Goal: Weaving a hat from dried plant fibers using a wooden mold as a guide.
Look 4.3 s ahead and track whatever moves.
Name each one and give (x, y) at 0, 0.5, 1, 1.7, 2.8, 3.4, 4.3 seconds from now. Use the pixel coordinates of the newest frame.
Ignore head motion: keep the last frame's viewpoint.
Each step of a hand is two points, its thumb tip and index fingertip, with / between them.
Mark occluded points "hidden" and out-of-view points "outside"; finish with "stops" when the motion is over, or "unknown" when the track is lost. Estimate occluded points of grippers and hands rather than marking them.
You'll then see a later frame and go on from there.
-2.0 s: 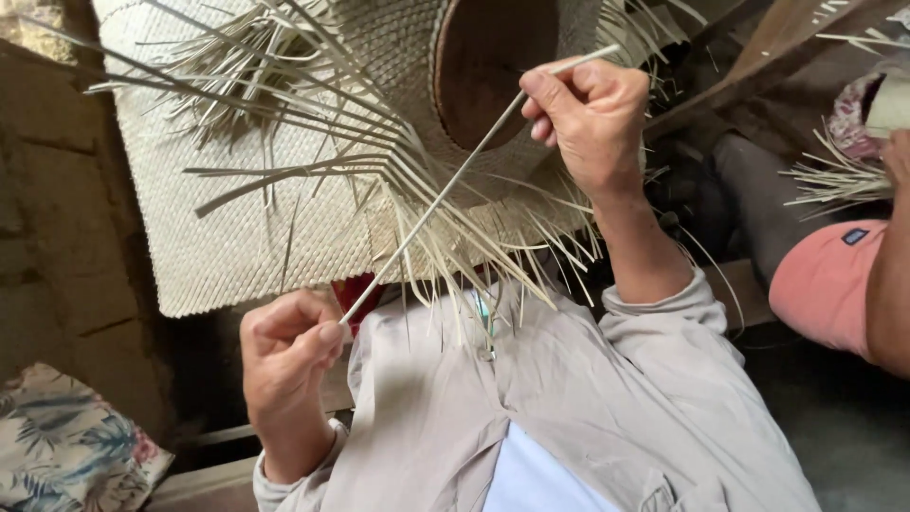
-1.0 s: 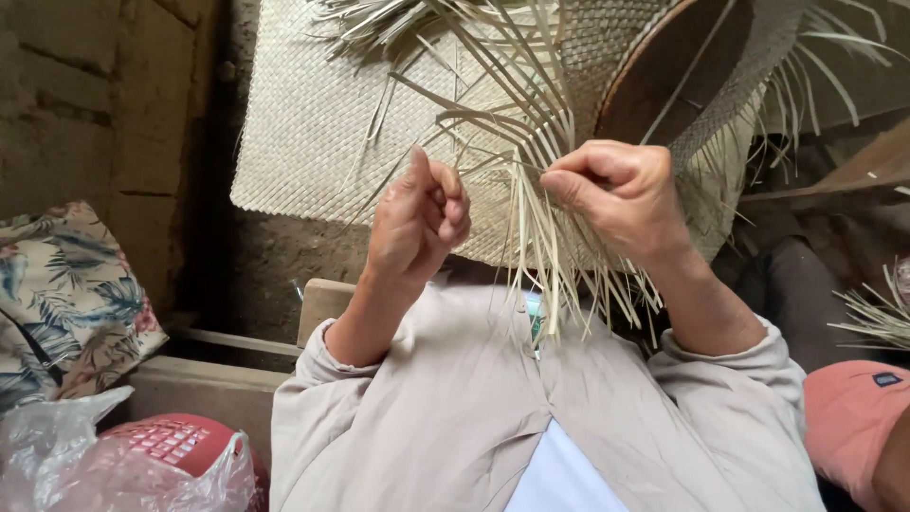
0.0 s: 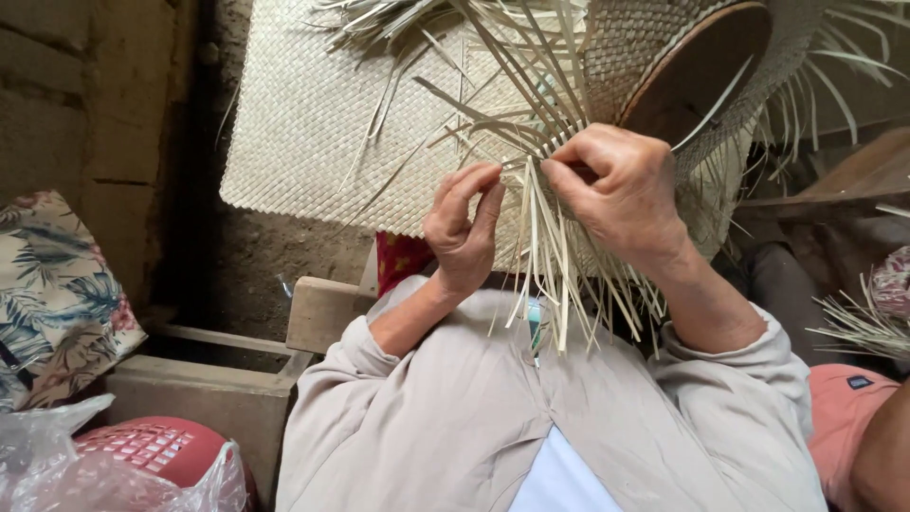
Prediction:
partly woven straw hat on wooden mold: (654, 97) (658, 98) (667, 102) (681, 89) stops
single dried fiber strip: (674, 148) (677, 145) (615, 99) (627, 87) (615, 71) (620, 70) (627, 69)
left hand: (504, 183)/(497, 166) (515, 161)/(520, 146) (531, 152)/(531, 154) (530, 146)/(529, 154) (533, 150)/(528, 159) (543, 148)/(541, 132) (547, 139)/(545, 142)
right hand: (547, 161)/(551, 166) (552, 144)/(557, 154) (624, 83)/(658, 98) (577, 156)/(578, 125) (597, 142)/(593, 86) (562, 131)/(544, 124) (525, 140)/(543, 132)

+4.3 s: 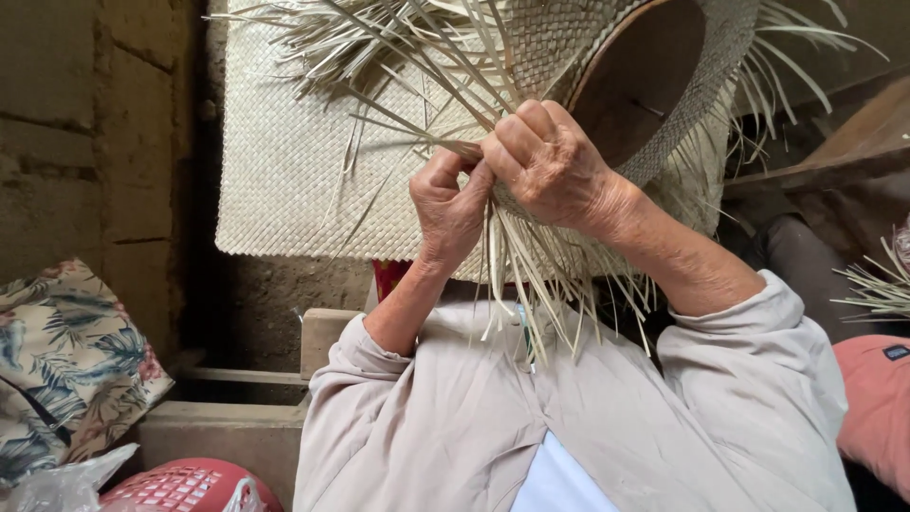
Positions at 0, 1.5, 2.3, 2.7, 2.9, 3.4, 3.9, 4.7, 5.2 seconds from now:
single dried fiber strip: (562, 74) (603, 66) (601, 63) (595, 68) (587, 71) (576, 85) (583, 85) hidden hidden
left hand: (498, 152)/(497, 154) (501, 133)/(507, 134) (472, 108)/(475, 112) (454, 183)/(455, 182) (480, 173)/(479, 165) (483, 159)/(467, 161) (489, 163)/(483, 157) (484, 167)/(487, 165) (482, 157)/(487, 164)
right hand: (474, 156)/(493, 145) (518, 128)/(520, 124) (522, 123)/(520, 123) (519, 129)/(520, 123) (518, 130)/(518, 125) (513, 160)/(536, 154) (510, 155)/(538, 145) (488, 185)/(480, 169) (482, 169)/(480, 159)

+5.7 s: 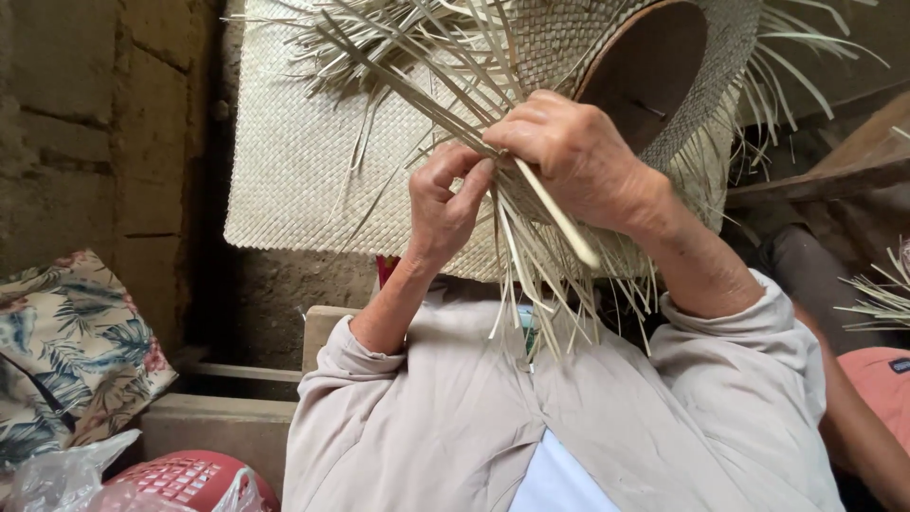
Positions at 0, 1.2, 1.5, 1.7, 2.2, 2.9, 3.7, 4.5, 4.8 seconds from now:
partly woven straw hat on wooden mold: (611, 88) (611, 88) (614, 88) (614, 88) (616, 88) (612, 94) (619, 117) (616, 112) (611, 111)
left hand: (491, 162)/(494, 163) (494, 155)/(493, 167) (498, 159)/(496, 160) (502, 151)/(499, 155) (505, 156)/(503, 157) (507, 145)/(496, 177) (514, 142)/(507, 173) (507, 141)/(508, 157) (496, 148)/(490, 169)
right hand: (489, 160)/(489, 141) (501, 146)/(498, 133) (506, 156)/(503, 150) (515, 161)/(515, 157) (487, 113)/(491, 126) (511, 175)/(523, 151) (548, 214)/(546, 210) (646, 256)/(645, 260) (615, 237)/(615, 246)

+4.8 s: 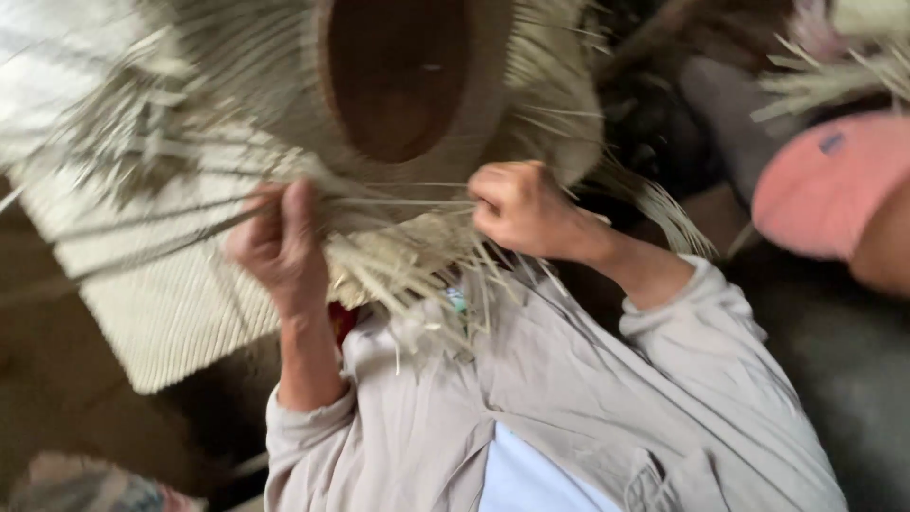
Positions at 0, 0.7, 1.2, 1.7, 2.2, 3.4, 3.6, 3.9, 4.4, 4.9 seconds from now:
partly woven straw hat on wooden mold: (377, 92) (339, 122) (344, 114) (344, 104) (352, 101) (339, 110) (369, 102) (381, 98) (371, 76) (361, 65)
left hand: (299, 185)/(310, 206) (191, 272)/(236, 231) (246, 278)/(210, 292) (191, 204)/(198, 222) (218, 126)/(225, 159) (205, 254)/(201, 273) (307, 309)/(304, 326) (374, 233)/(351, 204) (324, 163)/(320, 166) (330, 173)/(340, 178)
right hand: (478, 197)/(482, 206) (392, 245)/(367, 213) (369, 329)/(383, 291) (360, 294)/(371, 288) (365, 290)/(375, 284) (362, 312)/(351, 301) (375, 280)/(360, 270) (384, 275)/(388, 267) (384, 83)/(428, 104) (398, 41)/(426, 83)

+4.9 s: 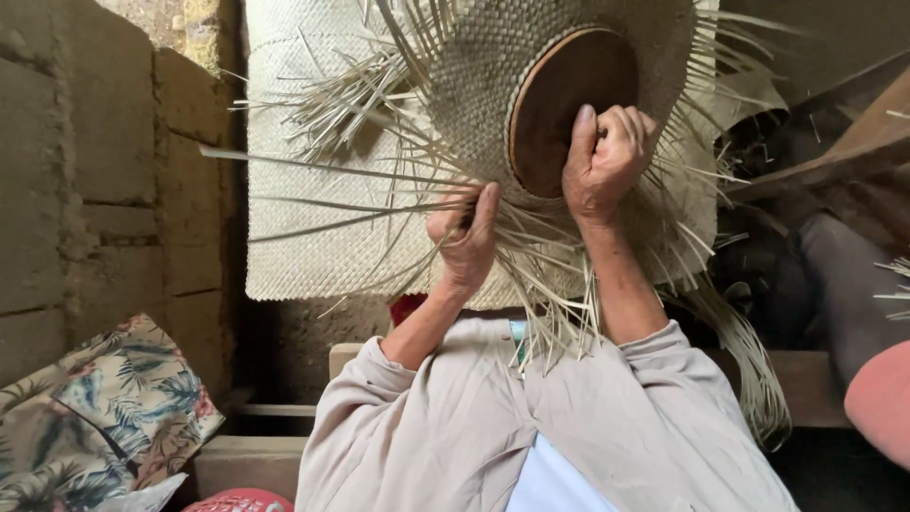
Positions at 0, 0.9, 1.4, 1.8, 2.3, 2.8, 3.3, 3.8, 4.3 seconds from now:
left hand: (491, 183)/(496, 190) (491, 179)/(480, 178) (476, 182)/(473, 174) (471, 187)/(469, 184) (466, 205)/(464, 190) (472, 175)/(475, 170) (478, 167)/(473, 163) (478, 185)/(480, 180) (461, 200)/(461, 189)
right hand: (589, 106)/(592, 144) (577, 118)/(587, 148) (515, 152)/(510, 146) (471, 152)/(459, 165) (473, 178)/(493, 182) (484, 176)/(479, 181) (406, 288)/(406, 284) (474, 187)/(500, 189) (508, 163)/(517, 175)

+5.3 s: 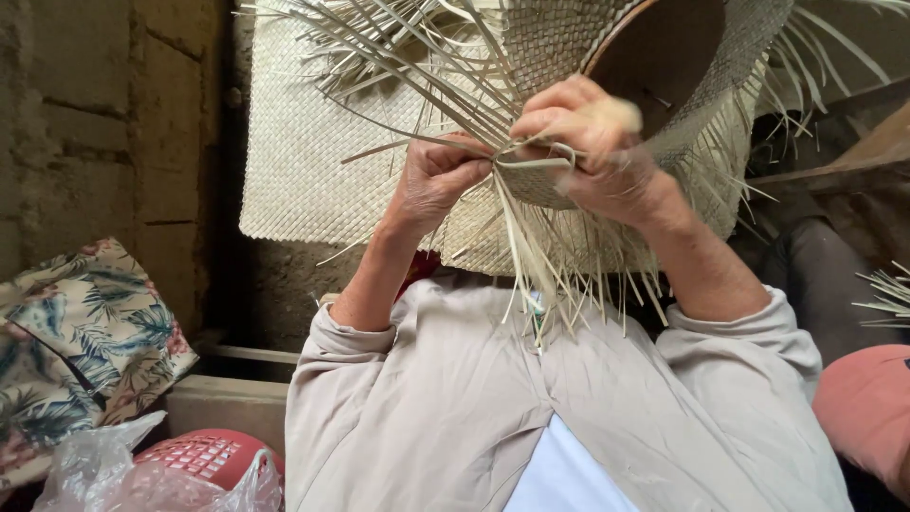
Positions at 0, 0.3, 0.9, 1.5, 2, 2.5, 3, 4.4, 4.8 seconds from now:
left hand: (493, 167)/(501, 158) (486, 162)/(496, 166) (492, 145)/(484, 147) (496, 156)/(499, 150) (496, 154)/(497, 153) (502, 158)/(499, 154) (496, 156)/(497, 145) (498, 148)/(500, 139) (498, 146)/(499, 152)
right hand: (510, 149)/(512, 135) (477, 136)/(479, 146) (503, 127)/(494, 148) (499, 161)/(492, 163) (491, 149)/(496, 154) (457, 150)/(477, 133) (495, 151)/(502, 151) (504, 132)/(510, 144) (545, 173)/(547, 184)

